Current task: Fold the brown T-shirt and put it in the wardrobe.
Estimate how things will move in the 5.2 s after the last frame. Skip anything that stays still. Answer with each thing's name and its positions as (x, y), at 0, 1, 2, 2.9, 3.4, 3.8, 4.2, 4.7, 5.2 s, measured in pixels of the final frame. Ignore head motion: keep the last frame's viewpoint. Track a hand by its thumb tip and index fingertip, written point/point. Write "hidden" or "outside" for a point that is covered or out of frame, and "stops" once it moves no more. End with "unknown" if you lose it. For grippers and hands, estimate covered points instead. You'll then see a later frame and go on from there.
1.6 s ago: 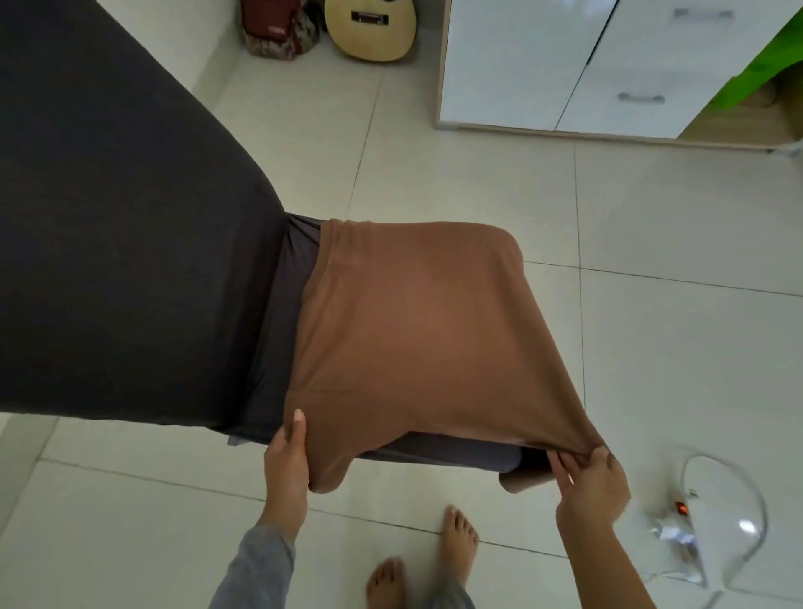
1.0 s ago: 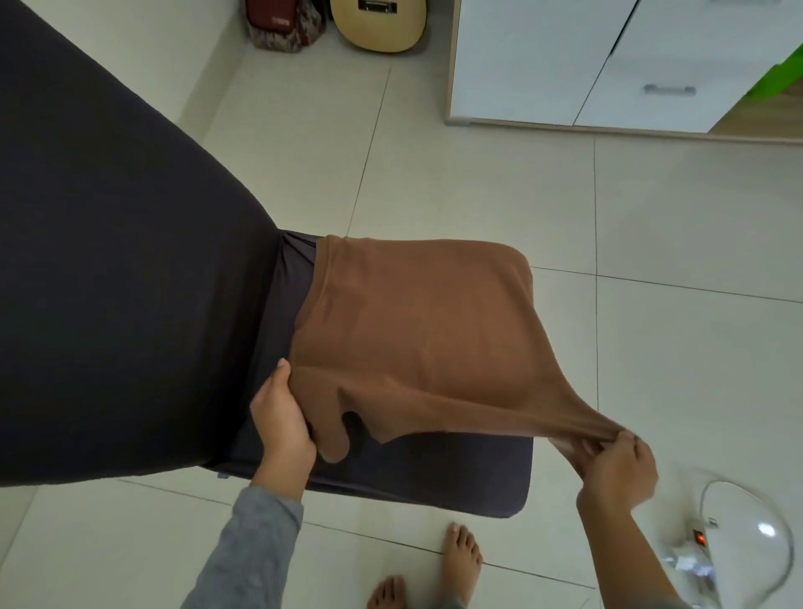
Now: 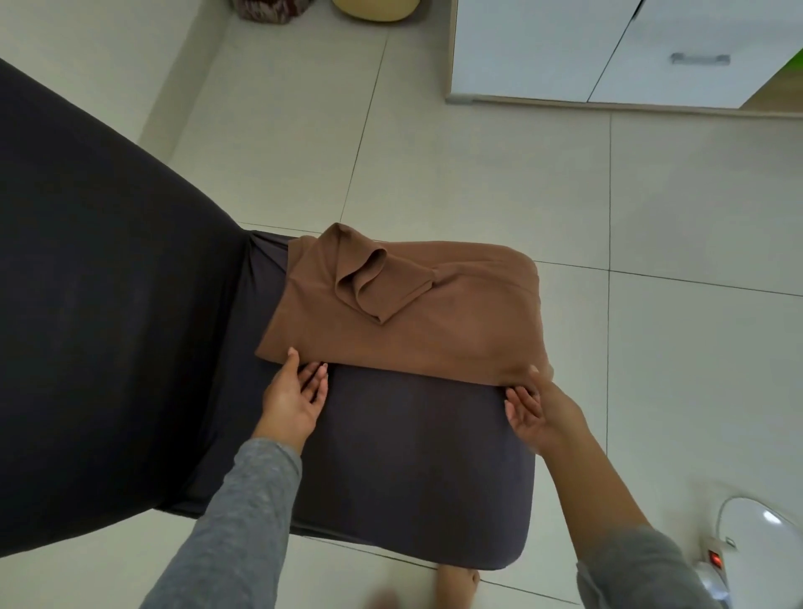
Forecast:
brown T-shirt: (417, 314) (382, 372) (395, 350) (361, 352) (381, 347) (388, 333) (413, 326) (409, 311) (408, 325)
left hand: (302, 347)/(312, 352) (233, 452)/(245, 459) (311, 303)/(287, 336) (273, 386)/(283, 357) (301, 364)/(298, 342) (394, 270)/(391, 247) (438, 236)/(453, 235) (430, 238)/(424, 225) (428, 228)/(420, 233)
right hand: (520, 365)/(515, 377) (502, 500)/(500, 529) (354, 384)/(352, 391) (359, 394)/(360, 381) (411, 369)/(440, 342) (448, 260)/(469, 239) (471, 231)/(465, 244) (469, 232)/(464, 231) (505, 237)/(496, 241)

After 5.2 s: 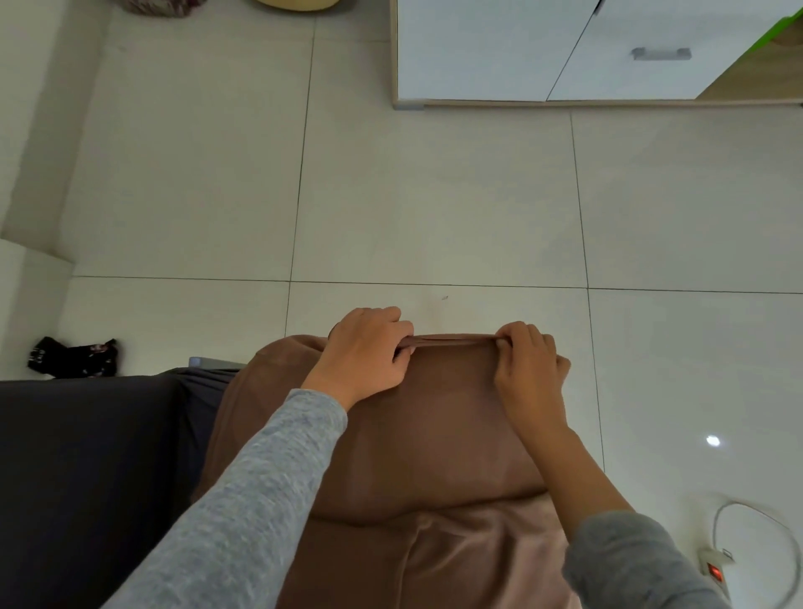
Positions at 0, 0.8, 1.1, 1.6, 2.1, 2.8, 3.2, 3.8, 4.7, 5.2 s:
brown T-shirt: (408, 477) (409, 483) (405, 477) (408, 470) (405, 467) (402, 499) (396, 567) (385, 581) (387, 581) (379, 597)
left hand: (414, 341)/(404, 343) (390, 349)/(382, 348) (388, 356)/(391, 347) (390, 348)/(378, 340) (381, 351)/(369, 347) (352, 364)/(331, 364) (318, 580)/(305, 554) outside (242, 466)/(219, 462) (218, 556)/(205, 552)
right hand: (508, 340)/(496, 343) (478, 358)/(470, 353) (485, 348)/(477, 345) (530, 351)/(505, 342) (534, 357)/(520, 346) (586, 393)/(582, 390) (622, 537)/(628, 526) outside outside/(343, 600) outside

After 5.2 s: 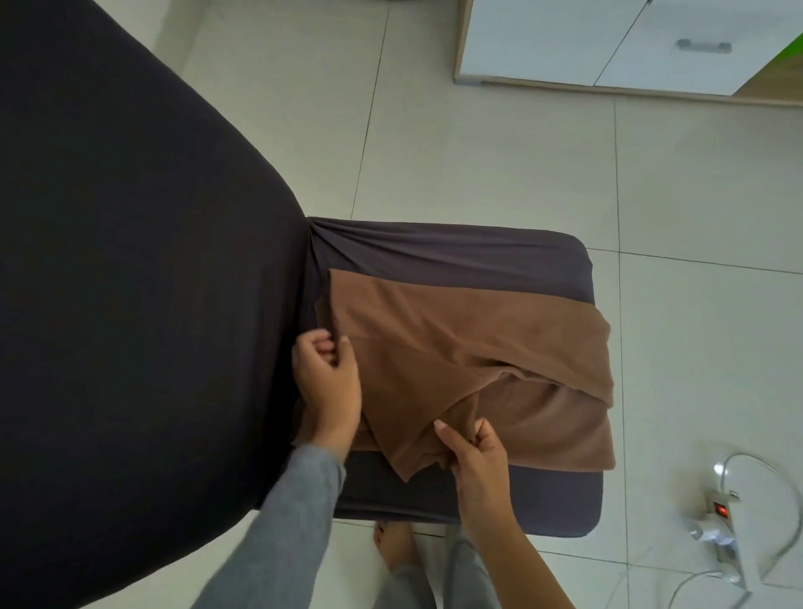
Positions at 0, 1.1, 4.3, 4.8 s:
left hand: (341, 336)/(331, 333) (370, 408)/(377, 404) unknown
right hand: (433, 425)/(447, 432) (473, 420)/(478, 441) unknown

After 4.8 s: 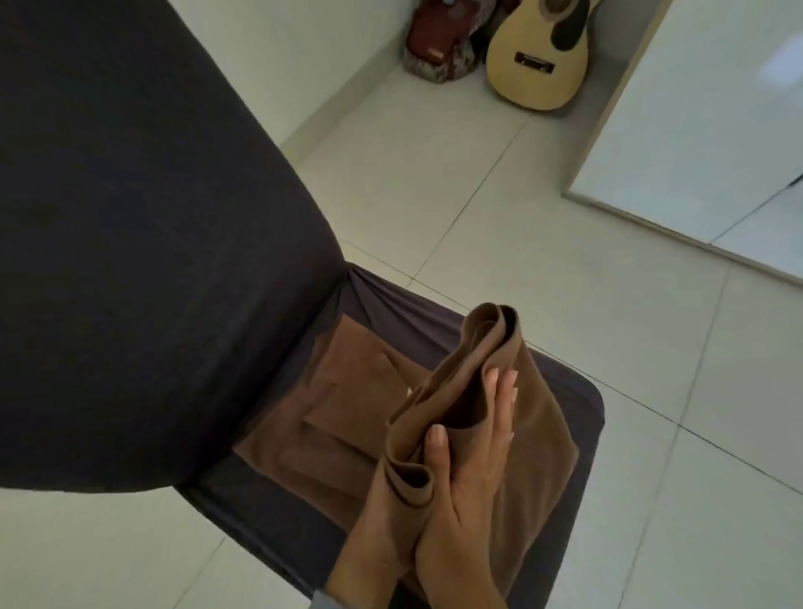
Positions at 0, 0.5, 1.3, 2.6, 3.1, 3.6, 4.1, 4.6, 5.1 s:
brown T-shirt: hidden (369, 447) (388, 439) (386, 447) (384, 444) (384, 449) (356, 458) (601, 385) outside

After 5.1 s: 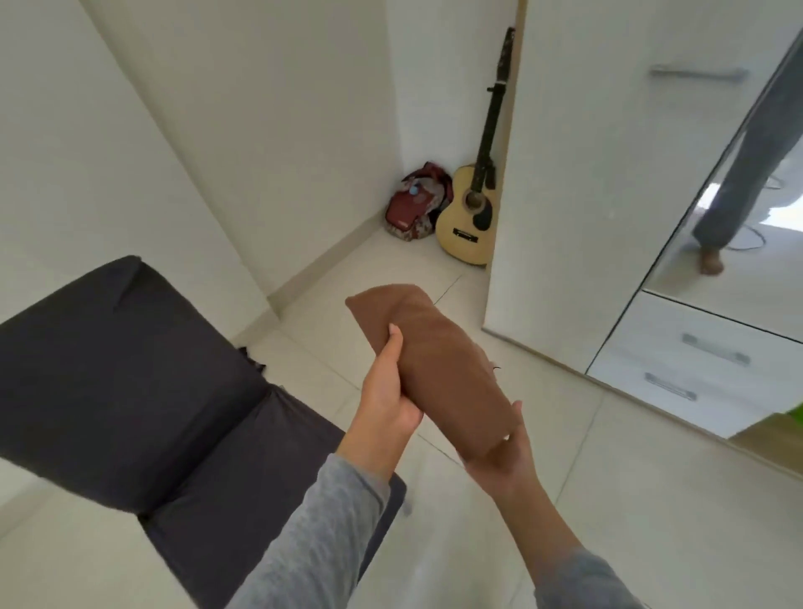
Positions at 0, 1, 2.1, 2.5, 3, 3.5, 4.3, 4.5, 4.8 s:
brown T-shirt: (439, 370) outside outside outside outside outside outside outside outside
left hand: (406, 324)/(423, 332) outside outside outside outside outside outside outside outside
right hand: (515, 397)/(476, 390) outside outside outside outside outside outside outside outside

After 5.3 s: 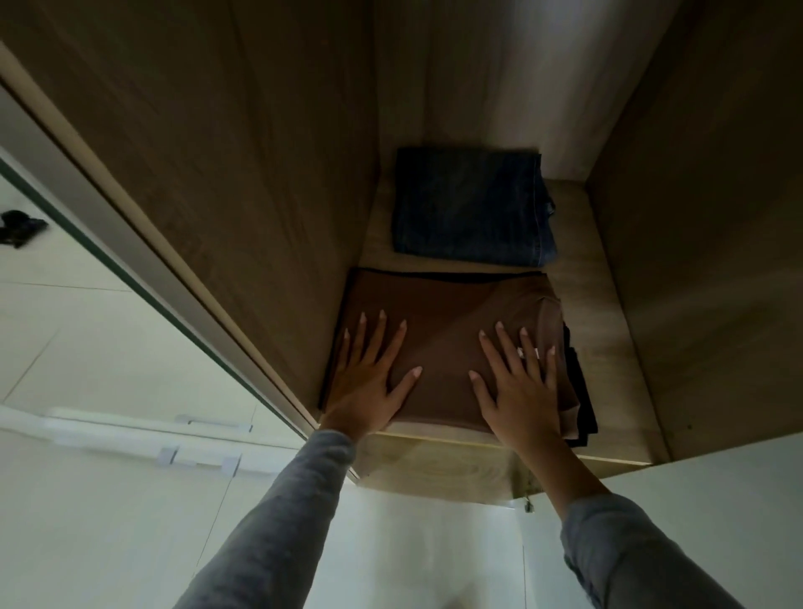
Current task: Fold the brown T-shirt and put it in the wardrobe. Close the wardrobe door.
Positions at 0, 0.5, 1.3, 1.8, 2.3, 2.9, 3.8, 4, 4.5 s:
left hand: (416, 369)/(401, 319) (388, 403)/(365, 372) unknown
right hand: (474, 373)/(484, 337) (502, 430)/(516, 380) unknown

